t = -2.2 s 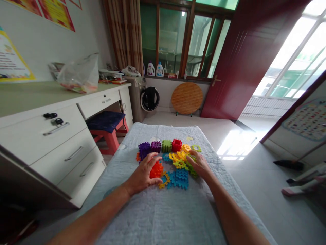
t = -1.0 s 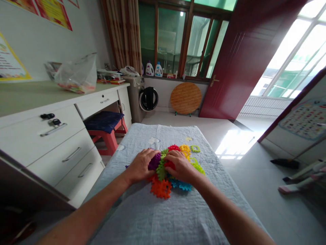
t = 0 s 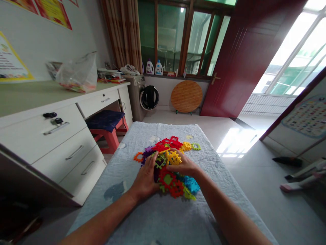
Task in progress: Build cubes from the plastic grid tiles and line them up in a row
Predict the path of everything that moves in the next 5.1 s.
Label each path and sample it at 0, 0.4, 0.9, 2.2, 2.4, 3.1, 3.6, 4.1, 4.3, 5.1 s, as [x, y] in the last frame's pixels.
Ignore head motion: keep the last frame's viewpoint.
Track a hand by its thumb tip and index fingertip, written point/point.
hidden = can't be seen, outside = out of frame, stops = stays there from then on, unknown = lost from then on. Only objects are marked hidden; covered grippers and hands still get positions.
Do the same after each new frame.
pile of colorful plastic grid tiles: [166, 165] [164, 170] [164, 169] [166, 170] [166, 170] [168, 174] [166, 173] [166, 175] [166, 175] [172, 175]
left hand: [165, 182]/[158, 151] [152, 164]/[146, 145] [157, 177]/[153, 150] [162, 147]/[160, 143] [163, 147]/[164, 146] [178, 145]/[172, 134] [173, 151]/[177, 143] [155, 177]/[162, 158] [154, 213]/[153, 165] [174, 169]/[168, 145]
right hand: [167, 169]/[168, 150] [167, 145]/[167, 146] unknown

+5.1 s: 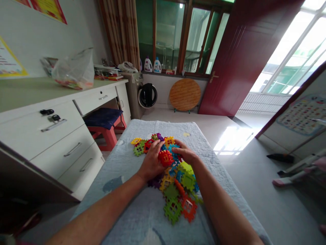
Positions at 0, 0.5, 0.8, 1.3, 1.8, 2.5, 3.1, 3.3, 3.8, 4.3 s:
pile of colorful plastic grid tiles: [169, 170] [166, 169] [167, 170] [165, 171] [165, 171] [164, 173] [163, 172] [162, 170] stops
left hand: [170, 164]/[165, 142] [153, 172]/[153, 150] [150, 145]/[145, 139] [154, 158]/[154, 155] [161, 142]/[161, 140] [167, 150]/[170, 147] [163, 210]/[172, 177] [167, 234]/[181, 195] [172, 192]/[181, 181] [163, 197]/[174, 190]
right hand: [172, 150]/[169, 142] [183, 169]/[179, 154] [191, 203]/[190, 165] [182, 166]/[176, 153] [182, 148]/[181, 143] [179, 151]/[179, 145] [168, 137]/[167, 136] [164, 138]/[168, 133] [160, 147]/[158, 146] [165, 159]/[160, 157]

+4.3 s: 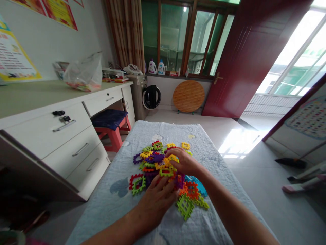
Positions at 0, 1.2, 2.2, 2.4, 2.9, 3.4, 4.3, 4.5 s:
pile of colorful plastic grid tiles: [167, 174] [168, 166] [170, 171] [169, 171] stops
red plastic frame tile: hidden hidden hidden hidden [185, 164] [202, 156] [176, 165] hidden
left hand: [170, 200]/[181, 193] [163, 171]/[166, 163] [157, 167]/[158, 156] [154, 165]/[155, 155] [147, 163]/[147, 157] stops
right hand: [171, 161]/[166, 159] [183, 166]/[179, 162] [196, 157]/[194, 154] [188, 163]/[187, 162] [185, 167]/[183, 167] [206, 155]/[205, 152] [179, 165]/[178, 164] [174, 172]/[176, 164]

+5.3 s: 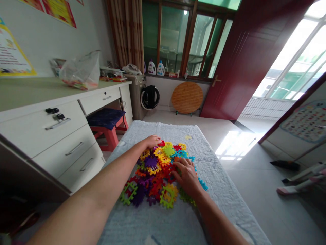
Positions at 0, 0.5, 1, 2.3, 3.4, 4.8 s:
pile of colorful plastic grid tiles: [160, 172] [161, 175] [165, 177] [162, 182] stops
left hand: [162, 142]/[162, 142] [156, 154]/[158, 154] [182, 152]/[179, 147] [143, 165]/[145, 159] [139, 165]/[142, 159] [138, 166]/[140, 158]
right hand: [173, 171]/[171, 166] [193, 155]/[192, 152] [208, 151]/[203, 148] [189, 158]/[187, 159] [190, 145]/[187, 142] [181, 149]/[185, 147]

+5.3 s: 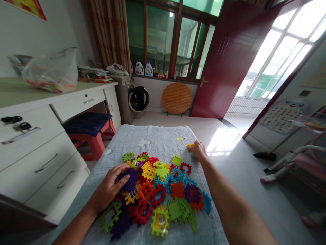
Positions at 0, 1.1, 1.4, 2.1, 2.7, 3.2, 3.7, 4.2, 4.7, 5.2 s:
right hand: [190, 146]/[195, 143] [181, 162]/[182, 157] [178, 165]/[178, 158] [180, 165]/[179, 157] [182, 162]/[178, 153] [178, 159]/[175, 158] [181, 160]/[179, 153] [179, 169]/[176, 164] [164, 171]/[161, 166] [151, 169]/[150, 172]

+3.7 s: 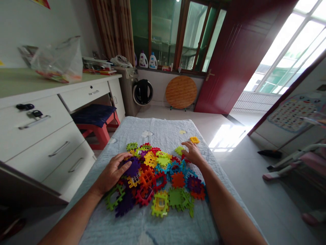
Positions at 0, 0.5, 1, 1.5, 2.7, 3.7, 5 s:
solid yellow plastic tile: hidden hidden hidden hidden hidden [182, 147] [192, 152]
right hand: [182, 151]/[180, 145] [180, 160]/[177, 155] [165, 160]/[162, 155] [153, 157]/[151, 160] [168, 159]/[169, 156] [186, 146]/[185, 144] [190, 157]/[193, 150]

